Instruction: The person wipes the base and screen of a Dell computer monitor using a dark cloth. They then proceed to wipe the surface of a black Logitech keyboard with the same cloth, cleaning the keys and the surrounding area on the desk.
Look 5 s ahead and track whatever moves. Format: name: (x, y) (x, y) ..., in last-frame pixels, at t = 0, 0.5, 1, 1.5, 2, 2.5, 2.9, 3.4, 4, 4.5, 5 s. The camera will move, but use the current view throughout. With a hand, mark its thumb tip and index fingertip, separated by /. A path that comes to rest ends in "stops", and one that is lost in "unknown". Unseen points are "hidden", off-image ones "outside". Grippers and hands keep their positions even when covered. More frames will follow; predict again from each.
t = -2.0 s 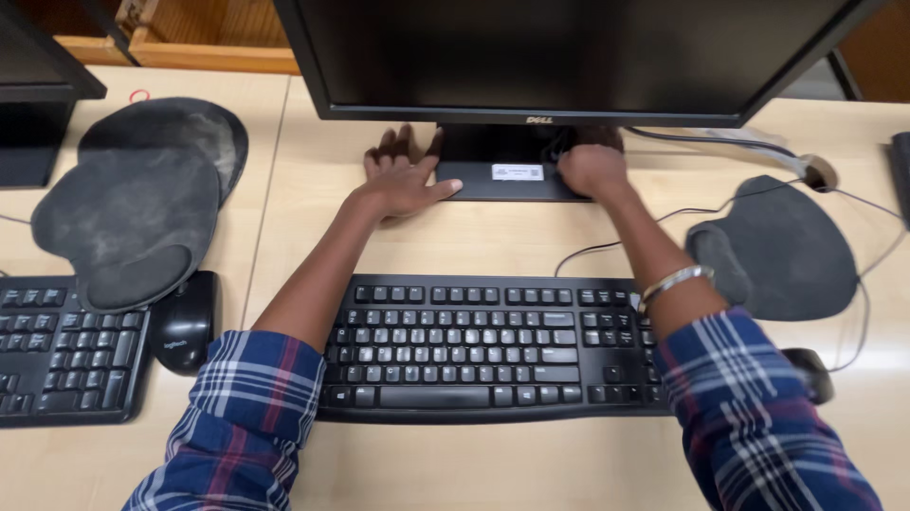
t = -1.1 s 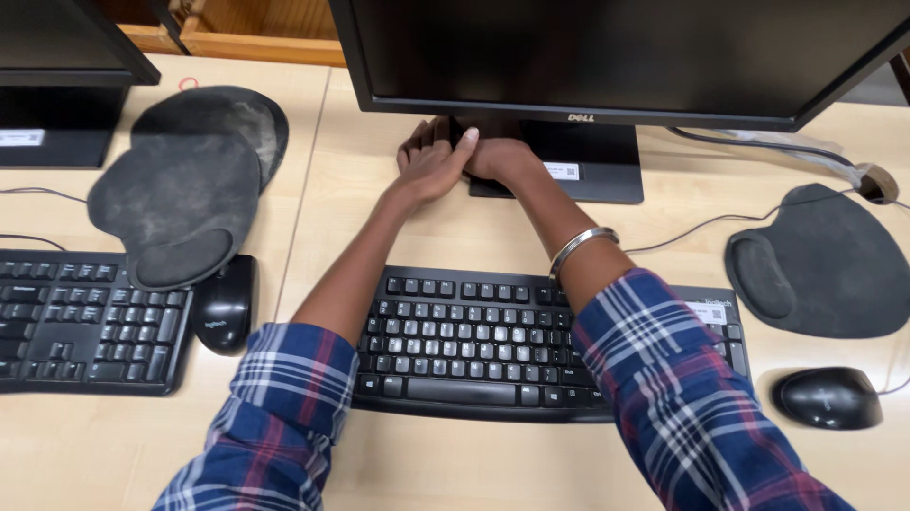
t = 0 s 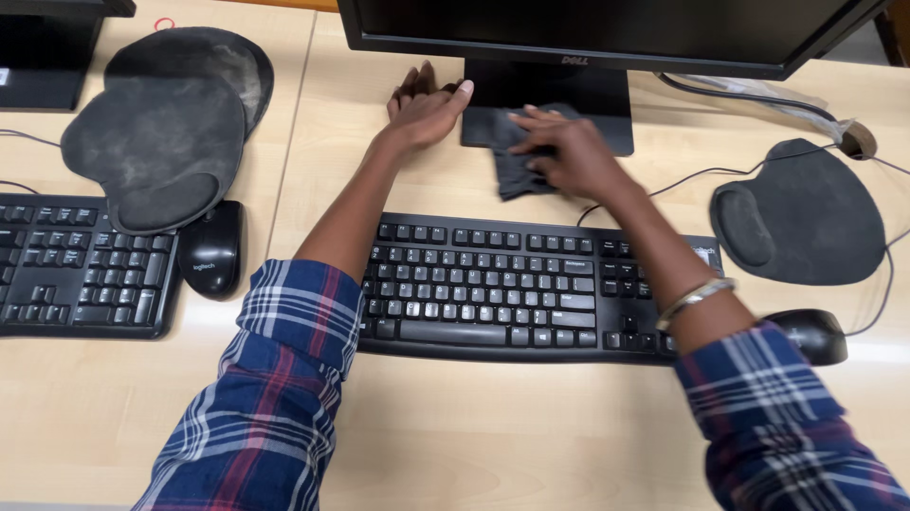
dark grey cloth: (523, 153) (482, 180) (630, 129) (616, 117) (604, 107) (547, 162) (503, 138) (455, 115) (579, 134) (596, 143) (612, 152)
left hand: (468, 86)/(459, 94) (458, 85)/(446, 96) (473, 133)/(456, 101) (474, 144)/(451, 98) (480, 138)/(453, 102) (482, 139)/(450, 88) (472, 136)/(453, 86) (453, 100)/(438, 82) (468, 140)/(439, 98) (470, 138)/(440, 86) (470, 132)/(442, 96)
right hand: (534, 173)/(515, 158) (522, 203)/(465, 198) (656, 137)/(635, 103) (582, 81)/(591, 66) (607, 125)/(602, 95) (581, 187)/(534, 156) (509, 150)/(510, 101) (458, 130)/(468, 126) (597, 153)/(579, 109) (589, 94)/(591, 76) (570, 156)/(573, 147)

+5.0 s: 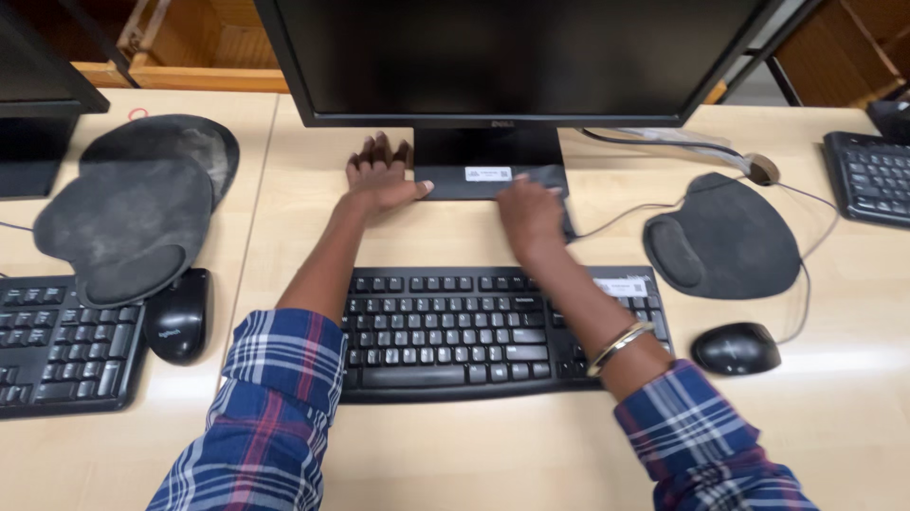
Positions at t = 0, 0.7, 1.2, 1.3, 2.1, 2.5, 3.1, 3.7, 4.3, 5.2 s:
dark grey cloth: (555, 199) (426, 163) (424, 164) (428, 185) (422, 183) (419, 181) (556, 212) (543, 166) (517, 140) (409, 88)
left hand: (429, 189)/(402, 159) (424, 141)/(400, 160) (428, 142)/(396, 165) (430, 148)/(391, 137) (414, 141)/(392, 135) (410, 136)/(401, 150) (441, 204)/(419, 146) (440, 204)/(417, 148) (368, 184)/(345, 142) (372, 60)/(389, 23)
right hand: (519, 204)/(521, 197) (437, 172)/(433, 168) (434, 191)/(435, 174) (451, 196)/(431, 166) (415, 150)/(418, 153) (440, 187)/(415, 177) (576, 219)/(562, 208) (533, 191)/(538, 153) (529, 132)/(533, 98) (470, 36)/(435, 40)

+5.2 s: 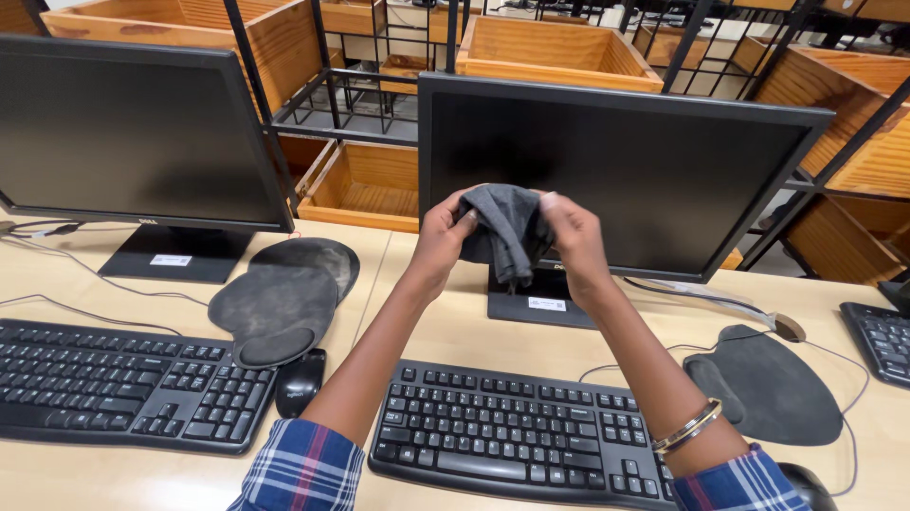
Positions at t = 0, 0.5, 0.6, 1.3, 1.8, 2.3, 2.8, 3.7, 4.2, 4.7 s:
dark grey cloth: (502, 227) (508, 227) (531, 232) (501, 133) (480, 131) (478, 199) (455, 94) (643, 102) (641, 96) (463, 109)
left hand: (480, 209)/(492, 189) (500, 209)/(501, 194) (496, 205)/(520, 209) (416, 121)/(433, 134) (418, 124)/(453, 133) (418, 121)/(452, 137) (417, 127)/(432, 161) (419, 125)/(426, 166) (425, 128)/(437, 155) (409, 134)/(435, 139)
right hand: (547, 200)/(523, 200) (501, 245)/(537, 208) (505, 232)/(515, 213) (454, 187)/(453, 131) (460, 177)/(442, 132) (485, 233)/(446, 216) (441, 117)/(450, 65) (624, 117)/(650, 90) (632, 104)/(651, 91) (456, 147)/(432, 97)

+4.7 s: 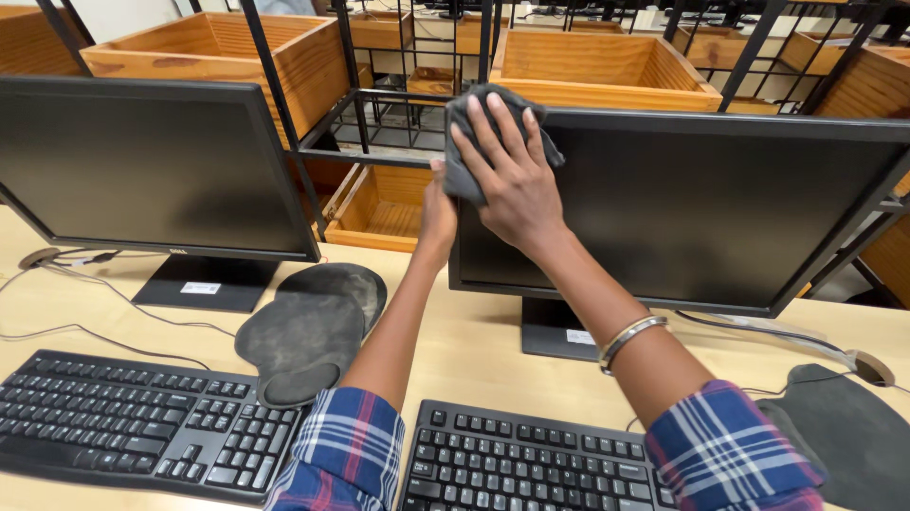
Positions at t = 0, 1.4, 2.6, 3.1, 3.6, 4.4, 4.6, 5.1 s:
dark grey cloth: (491, 138) (529, 274) (600, 182) (658, 186) (535, 173) (529, 277) (620, 276) (675, 180)
left hand: (433, 162)/(460, 163) (442, 169)/(457, 168) (457, 217)/(462, 216) (444, 174)/(449, 172) (447, 168)/(459, 166) (445, 168)/(472, 177) (445, 169)/(463, 164) (613, 111)/(597, 65)
right hand: (484, 177)/(458, 127) (523, 313)/(493, 293) (582, 218)/(562, 165) (623, 224)/(642, 162) (541, 211)/(504, 175) (528, 306)/(498, 279) (624, 303)/(595, 263) (655, 217)/(659, 152)

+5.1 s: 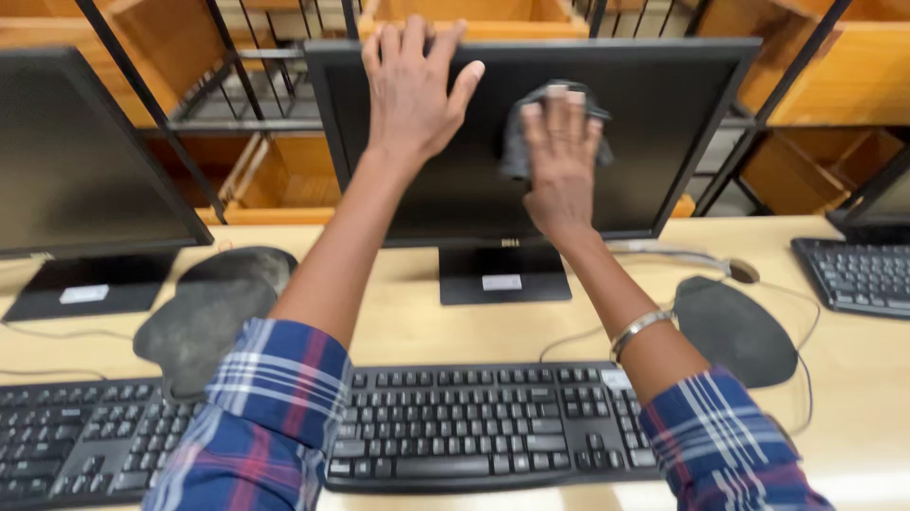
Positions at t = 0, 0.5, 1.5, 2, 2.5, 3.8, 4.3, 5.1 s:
dark grey cloth: (552, 131) (572, 71) (617, 72) (691, 62) (550, 57) (719, 60) (684, 156) (618, 118)
left hand: (478, 67)/(457, 23) (477, 73)/(453, 64) stops
right hand: (542, 169)/(532, 106) (556, 79)/(556, 52) (585, 74)/(602, 58) (678, 42)/(697, 45) (517, 49)/(534, 50) (746, 29)/(715, 44) (708, 132)/(680, 147) (605, 153)/(629, 88)

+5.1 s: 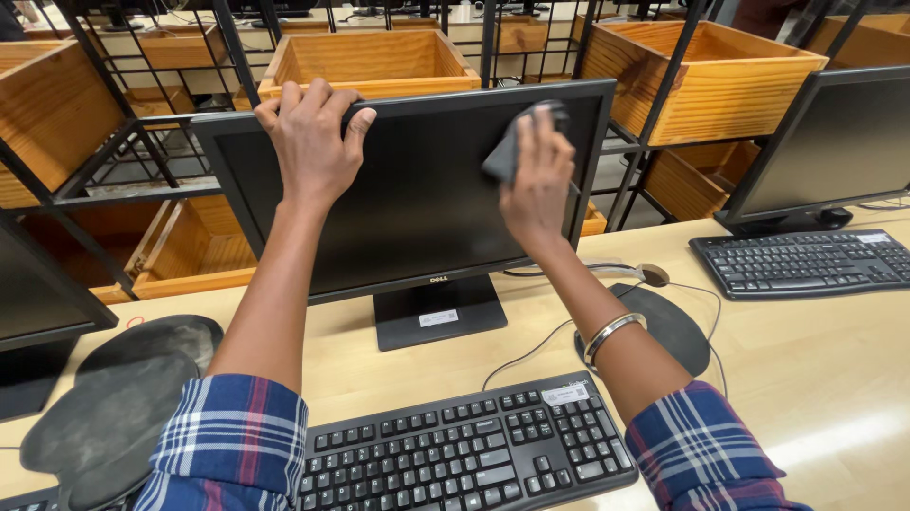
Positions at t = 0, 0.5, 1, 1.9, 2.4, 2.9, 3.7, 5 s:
dark grey cloth: (523, 146) (571, 138) (548, 245) (540, 276) (463, 111) (582, 100) (434, 120) (586, 193)
right hand: (517, 178)/(529, 118) (568, 175)/(582, 114) (539, 266)/(558, 223) (539, 292)/(537, 261) (447, 153)/(448, 81) (571, 69)/(596, 86) (408, 100)/(421, 99) (605, 175)/(591, 183)

